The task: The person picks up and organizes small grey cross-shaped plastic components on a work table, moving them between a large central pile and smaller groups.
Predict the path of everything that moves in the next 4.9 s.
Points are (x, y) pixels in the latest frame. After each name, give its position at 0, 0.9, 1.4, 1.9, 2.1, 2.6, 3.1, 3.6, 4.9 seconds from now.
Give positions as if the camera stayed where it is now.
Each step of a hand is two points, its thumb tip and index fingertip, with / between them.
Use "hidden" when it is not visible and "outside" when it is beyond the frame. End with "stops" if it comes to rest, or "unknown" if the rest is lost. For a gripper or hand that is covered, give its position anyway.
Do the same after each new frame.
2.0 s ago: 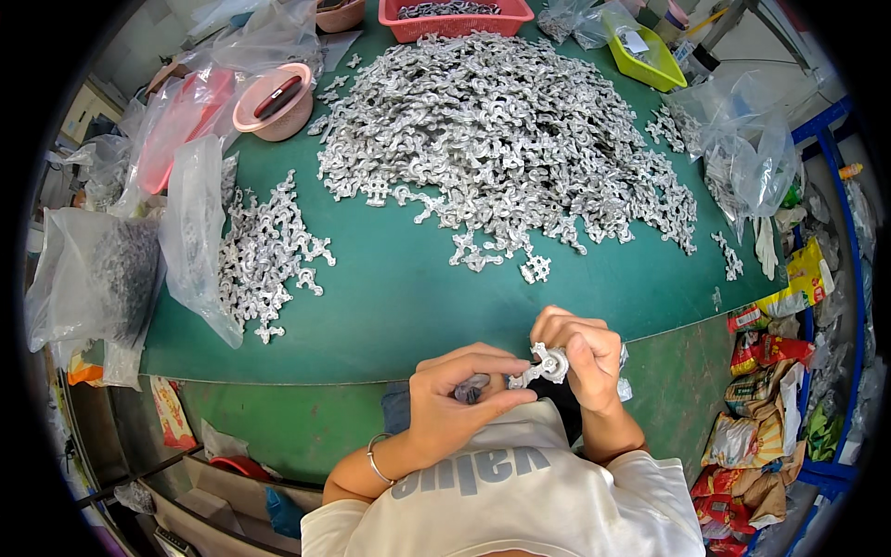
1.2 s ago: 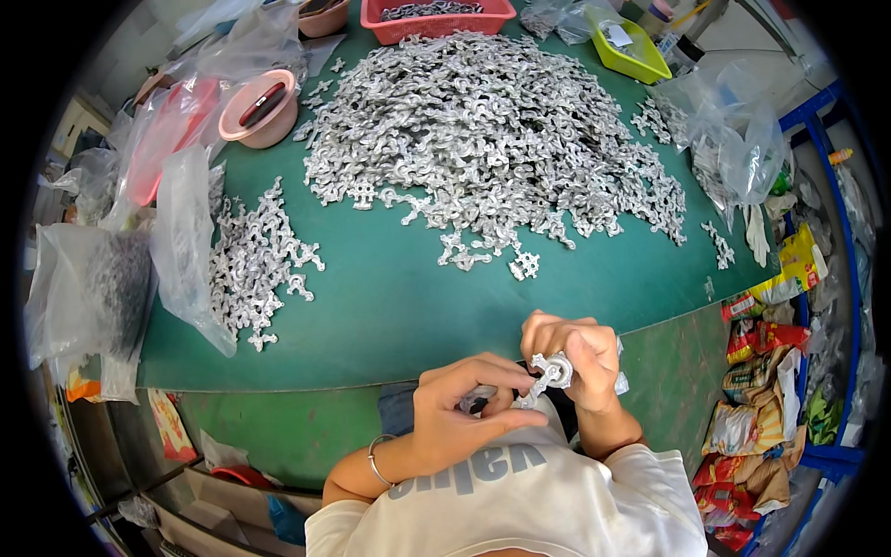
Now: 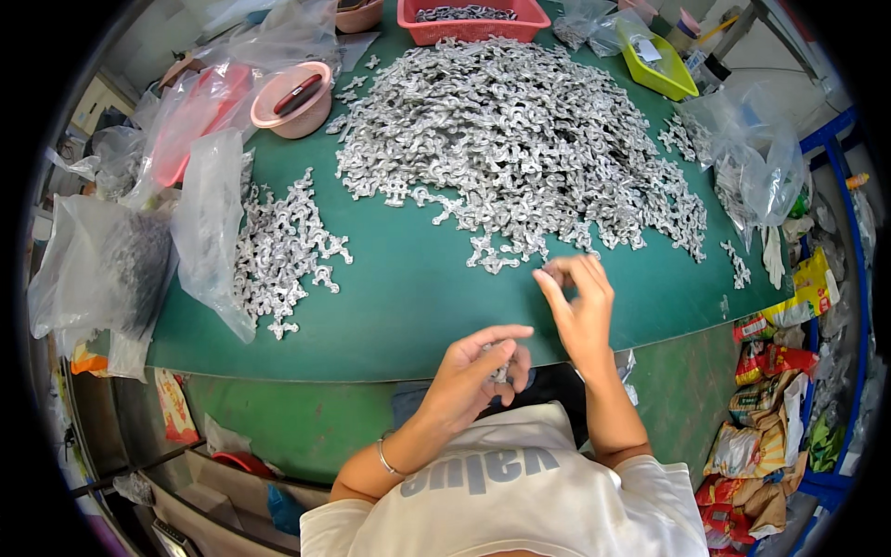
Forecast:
handful of grey cross-shaped pieces: (500, 368) (451, 336) (458, 349) (459, 344) (457, 345) (465, 344) (469, 339) hidden (442, 333)
grey cross-shaped piece: (498, 262) (515, 301) (512, 342) (511, 343) (508, 346) (511, 357) (508, 355) (509, 357) hidden
grey cross-shaped piece: (482, 249) (482, 249) (482, 249) (482, 249) (482, 249) (482, 249) (482, 249) (482, 249) (497, 311)
left hand: (515, 340)/(535, 337) (476, 326)/(477, 299) (494, 341)/(497, 338) (489, 326)/(494, 345) (488, 325)/(494, 346) (491, 318)/(500, 347) (496, 315)/(511, 339) (504, 308)/(537, 341) (479, 329)/(476, 305)
right hand: (539, 282)/(547, 276) (531, 306)/(533, 292) (533, 341)/(535, 336) (539, 342)/(533, 343) (534, 358)/(534, 350) (520, 392)/(532, 361) (515, 392)/(529, 361) (507, 394)/(531, 363) (532, 300)/(520, 294)

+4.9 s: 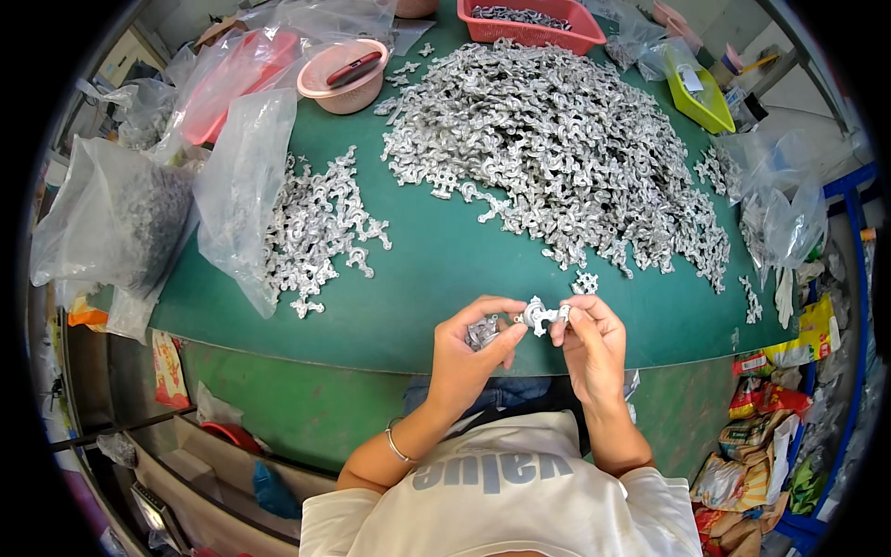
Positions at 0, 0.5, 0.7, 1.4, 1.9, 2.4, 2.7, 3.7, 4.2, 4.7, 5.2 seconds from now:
handful of grey cross-shaped pieces: (482, 331) (480, 344) (481, 348) (497, 354) (498, 355) (505, 355) (414, 287) (493, 351) (487, 351) (505, 362) (510, 360)
grey cross-shaped piece: (539, 316) (547, 334) (548, 341) (561, 365) (563, 366) (566, 366) (459, 280) hidden hidden hidden hidden
grey cross-shaped piece: hidden hidden hidden hidden hidden hidden hidden (560, 323) (557, 340) (547, 351) hidden
left hand: (520, 332)/(519, 308) (520, 342)/(522, 329) (522, 348)/(525, 331) (533, 356)/(547, 339) (538, 360)/(550, 341) (542, 360)/(554, 343) (434, 280)/(437, 266) (533, 340)/(535, 323) (523, 338)/(530, 350) (519, 320)/(543, 334) (526, 327)/(539, 325)
right hand: (574, 310)/(562, 302) (568, 348)/(569, 321) (567, 359)/(572, 333) (561, 399)/(581, 376) (563, 396)/(584, 376) (563, 399)/(582, 376) (560, 333)/(569, 301) (580, 322)/(575, 308) (582, 332)/(572, 333) (568, 338)/(561, 341) (566, 269)/(577, 261)

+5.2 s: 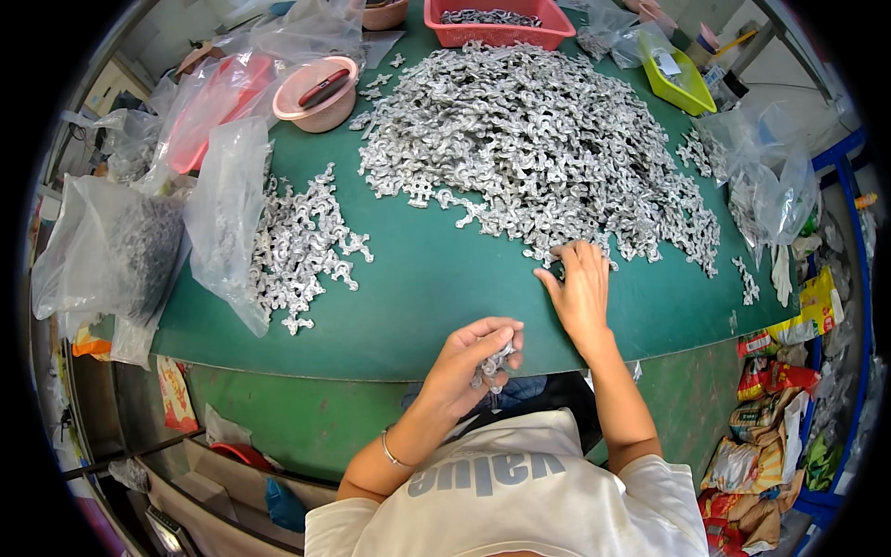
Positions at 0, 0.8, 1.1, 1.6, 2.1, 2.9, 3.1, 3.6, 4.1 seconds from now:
left hand: (507, 329)/(521, 326) (525, 345)/(528, 328) (514, 343)/(516, 338) (526, 361)/(528, 369) (513, 334)/(532, 342) (503, 338)/(509, 324) (503, 333)/(510, 320) (505, 332)/(511, 330) (508, 338)/(518, 335)
right hand: (548, 267)/(558, 258) (561, 328)/(553, 326) (566, 347)/(558, 329) (569, 335)/(560, 336) (562, 341)/(554, 342) (554, 227)/(560, 216) (581, 227)/(583, 221) (564, 240)/(567, 231) (545, 328)/(538, 319)

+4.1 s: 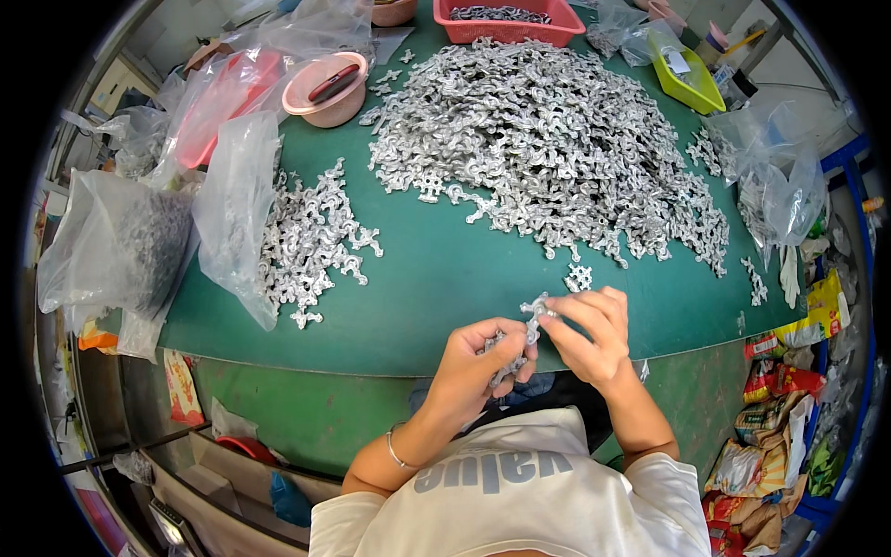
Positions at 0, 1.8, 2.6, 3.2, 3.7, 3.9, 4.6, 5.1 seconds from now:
handful of grey cross-shaped pieces: (503, 356) (514, 370) (494, 350) (500, 358) (394, 315) (432, 326) (482, 333) (487, 345)
grey cross-shaped piece: (535, 315) (527, 339) hidden hidden hidden hidden hidden hidden
grey cross-shaped piece: hidden hidden (569, 263) (558, 317) hidden hidden hidden hidden
left hand: (519, 334)/(528, 331) (527, 336)/(544, 340) (508, 324)/(516, 313) (529, 340)/(533, 342) (368, 278)/(378, 269) (415, 287)/(412, 267) (518, 330)/(518, 307) (511, 321)/(514, 337)
right hand: (556, 324)/(549, 315) (546, 319)/(551, 310) (585, 271)/(580, 273) (581, 325)/(573, 320) (556, 255)/(561, 233) (564, 234)/(562, 220) (554, 326)/(559, 311) (558, 339)/(561, 339)

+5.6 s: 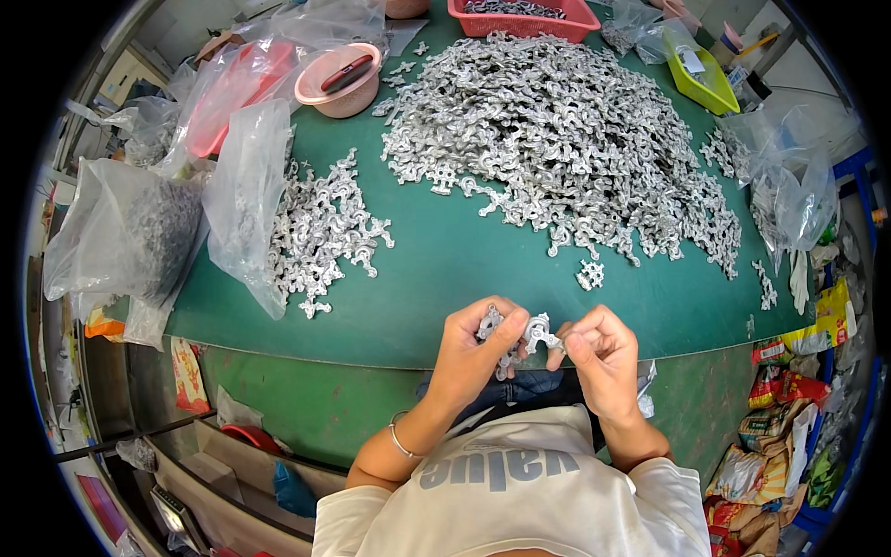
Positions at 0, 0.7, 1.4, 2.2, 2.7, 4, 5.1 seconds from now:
handful of grey cross-shaped pieces: (496, 336) (437, 308) (467, 322) (480, 332) (480, 346) (480, 335) (486, 347)
grey cross-shaped piece: hidden hidden hidden (532, 236) (532, 236) (533, 236) (539, 315)
left hand: (519, 313)/(524, 330) (410, 265)/(422, 253) (473, 283)/(480, 272) (516, 329)/(516, 310) (517, 342)/(516, 322) (471, 293)/(493, 301) (507, 322)/(516, 323)
right hand: (570, 336)/(568, 340) (536, 221)/(532, 207) (550, 220)/(549, 211) (566, 297)/(553, 291) (571, 305)/(558, 297) (541, 248)/(547, 230) (559, 321)/(551, 297)

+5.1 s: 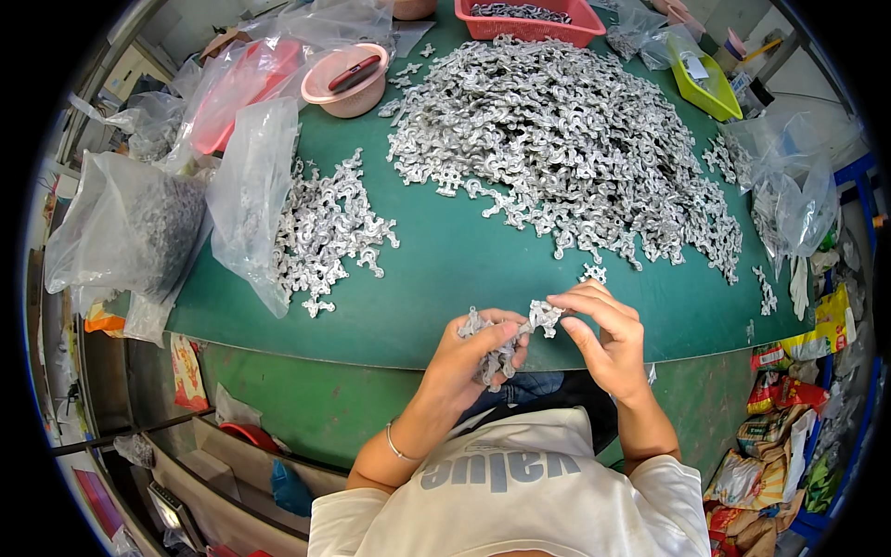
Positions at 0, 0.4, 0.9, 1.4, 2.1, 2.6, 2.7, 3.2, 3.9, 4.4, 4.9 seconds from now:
handful of grey cross-shaped pieces: (490, 348) (484, 343) (489, 350) (402, 295) (481, 329) (487, 325) (486, 329) (493, 358) (507, 382) (512, 391) (533, 397)
grey cross-shaped piece: hidden hidden hidden hidden (556, 232) (542, 297) (542, 302) (551, 327) (556, 350) (563, 359) (587, 369)
left hand: (512, 324)/(520, 324) (518, 337)/(524, 327) (524, 343)/(526, 341) (384, 261)/(393, 256) (464, 282)/(499, 279) (514, 306)/(521, 306) (513, 308)/(518, 315) (529, 351)/(532, 351) (547, 391)/(545, 379) (555, 400)/(554, 383) (572, 413)/(567, 393)
right hand: (563, 323)/(556, 300) (565, 321)/(561, 315) (569, 307)/(567, 322) (565, 267)/(566, 254) (571, 234)/(567, 233) (562, 289)/(551, 287) (563, 292)/(551, 288) (571, 307)/(557, 303) (571, 322)/(557, 325) (577, 331)/(565, 331) (607, 343)/(589, 344)

